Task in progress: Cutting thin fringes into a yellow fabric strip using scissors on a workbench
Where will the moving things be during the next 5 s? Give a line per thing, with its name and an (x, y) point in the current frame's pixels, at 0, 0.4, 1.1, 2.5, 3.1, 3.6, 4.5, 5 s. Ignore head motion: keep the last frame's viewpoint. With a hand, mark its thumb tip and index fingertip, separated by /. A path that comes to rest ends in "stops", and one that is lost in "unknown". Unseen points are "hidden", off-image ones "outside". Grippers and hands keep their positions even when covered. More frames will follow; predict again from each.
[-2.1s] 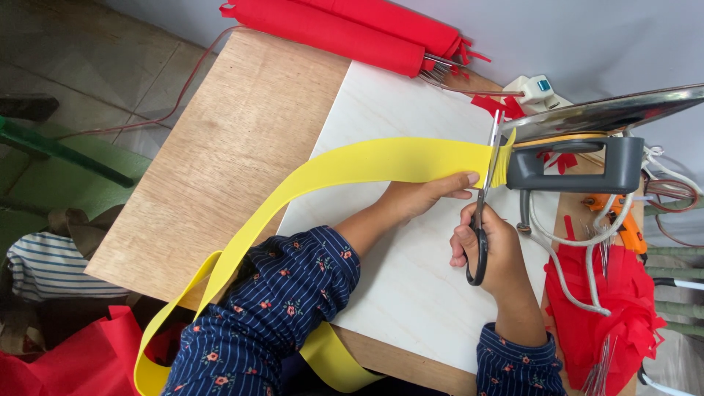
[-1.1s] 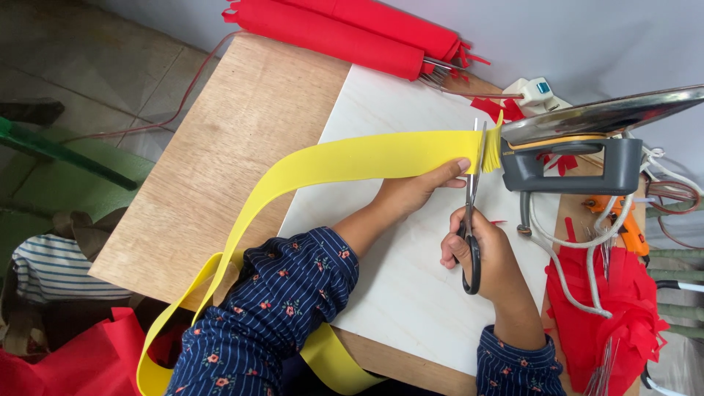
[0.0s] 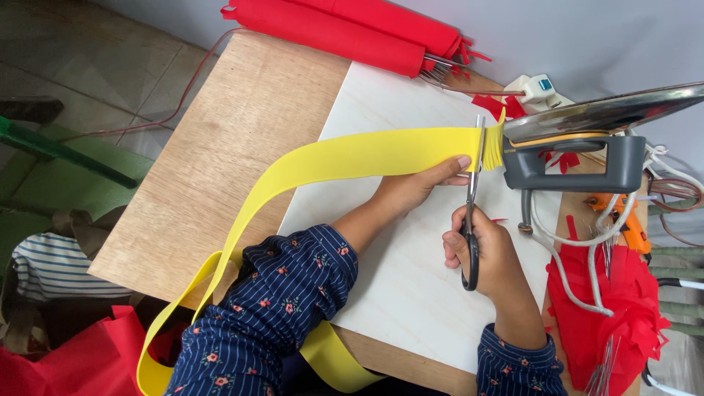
long yellow fabric strip: (309, 162) (309, 161) (309, 162) (314, 167) (316, 167) (321, 171) stops
left hand: (475, 159)/(471, 152) (474, 158)/(470, 151) (476, 156)/(470, 150) (479, 167)/(471, 154) (481, 171)/(472, 156) (483, 179)/(478, 165) stops
right hand: (442, 232)/(452, 235) (441, 231)/(452, 235) (442, 230)/(453, 235) (445, 228)/(455, 233) (450, 230)/(457, 233) (453, 225)/(458, 232) (457, 229)/(462, 231) (454, 224)/(461, 229)

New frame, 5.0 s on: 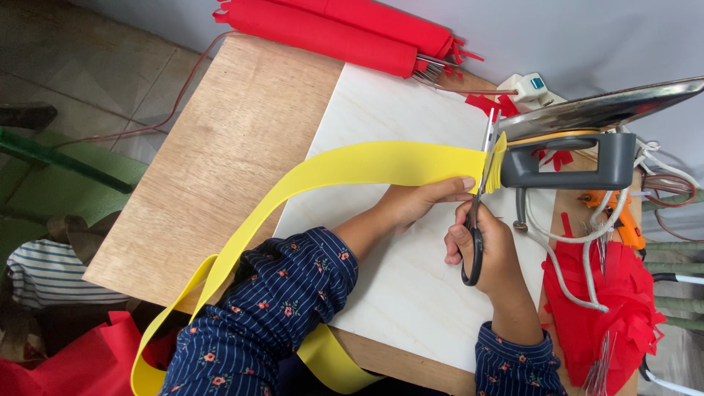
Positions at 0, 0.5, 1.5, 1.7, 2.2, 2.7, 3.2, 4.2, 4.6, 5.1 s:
long yellow fabric strip: (316, 173) (315, 172) (301, 165) (300, 164) (301, 167) (302, 166) (302, 164) (301, 165) (315, 168) (310, 168)
left hand: (475, 184)/(468, 168) (476, 183)/(468, 167) (466, 161)/(459, 151) (462, 158)/(458, 149) (466, 162)/(460, 148) (465, 162)/(458, 145) (467, 156)/(459, 145) (468, 159)/(457, 146) (476, 171)/(467, 159) (473, 173)/(467, 162)
right hand: (449, 223)/(456, 228) (448, 223)/(455, 229) (440, 241)/(447, 233) (436, 242)/(445, 234) (437, 237)/(447, 233) (435, 234)/(447, 234) (435, 231)/(446, 235) (436, 230)/(445, 233) (445, 229)/(453, 233) (442, 227)/(451, 232)

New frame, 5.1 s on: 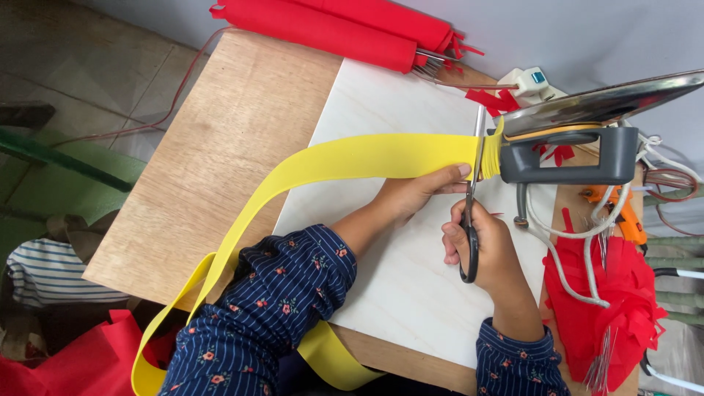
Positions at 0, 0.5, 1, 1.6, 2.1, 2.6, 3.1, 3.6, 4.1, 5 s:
right hand: (441, 223)/(451, 228) (447, 227)/(454, 229) (448, 222)/(455, 229) (447, 221)/(454, 228) (447, 220)/(455, 227) (446, 236)/(451, 230) (438, 238)/(449, 231) (432, 231)/(457, 225) stops

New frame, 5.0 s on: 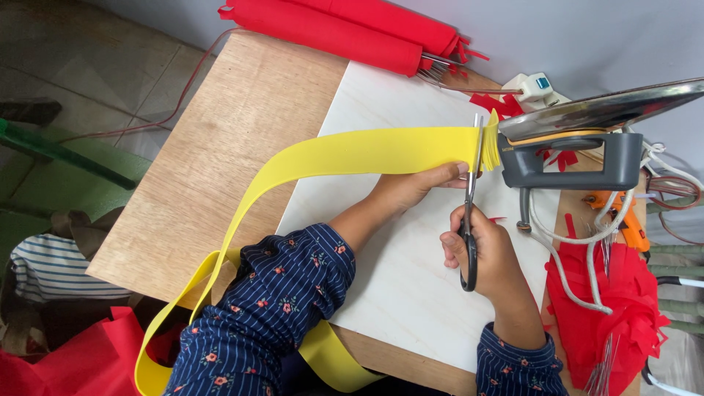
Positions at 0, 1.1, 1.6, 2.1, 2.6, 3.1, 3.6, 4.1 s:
left hand: (473, 167)/(470, 154) (476, 166)/(474, 154) (475, 182)/(470, 163) (481, 185)/(475, 164) (478, 183)/(476, 165) (478, 184)/(474, 165) (469, 167)/(462, 152) (471, 169)/(464, 151)

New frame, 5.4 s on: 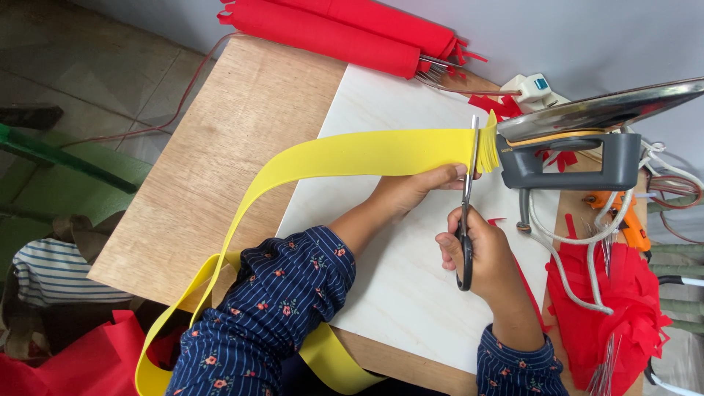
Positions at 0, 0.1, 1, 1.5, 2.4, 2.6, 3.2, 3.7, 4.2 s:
long yellow fabric strip: (305, 160) (305, 160) (307, 159) (310, 163) (309, 164) (311, 163) (316, 169) (305, 162) (304, 162)
left hand: (474, 167)/(468, 154) (474, 167)/(469, 154) (480, 179)/(470, 155) (479, 181)/(475, 164) (483, 179)/(480, 166) (483, 185)/(475, 164) (485, 193)/(477, 175) (488, 174)/(470, 155) (482, 170)/(470, 150)
right hand: (435, 234)/(449, 236) (436, 233)/(449, 235) (441, 235)/(452, 235) (442, 233)/(454, 235) (441, 229)/(451, 234) (441, 237)/(454, 235) (448, 229)/(457, 233) (442, 248)/(450, 233) (435, 241)/(448, 235)

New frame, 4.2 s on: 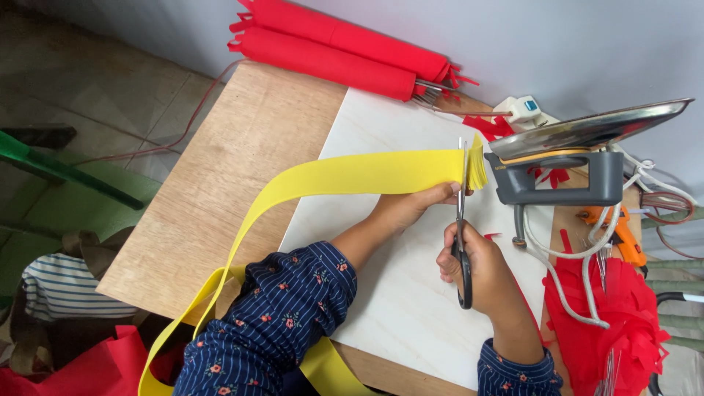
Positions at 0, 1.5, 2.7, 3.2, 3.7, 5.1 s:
long yellow fabric strip: (307, 179) (310, 179) (318, 186) (317, 177) (318, 172) (326, 171)
left hand: (475, 186)/(464, 167) (470, 184)/(466, 173) (442, 168)/(433, 165) (443, 170)/(433, 167) (445, 169)/(431, 164) (451, 180)/(432, 178)

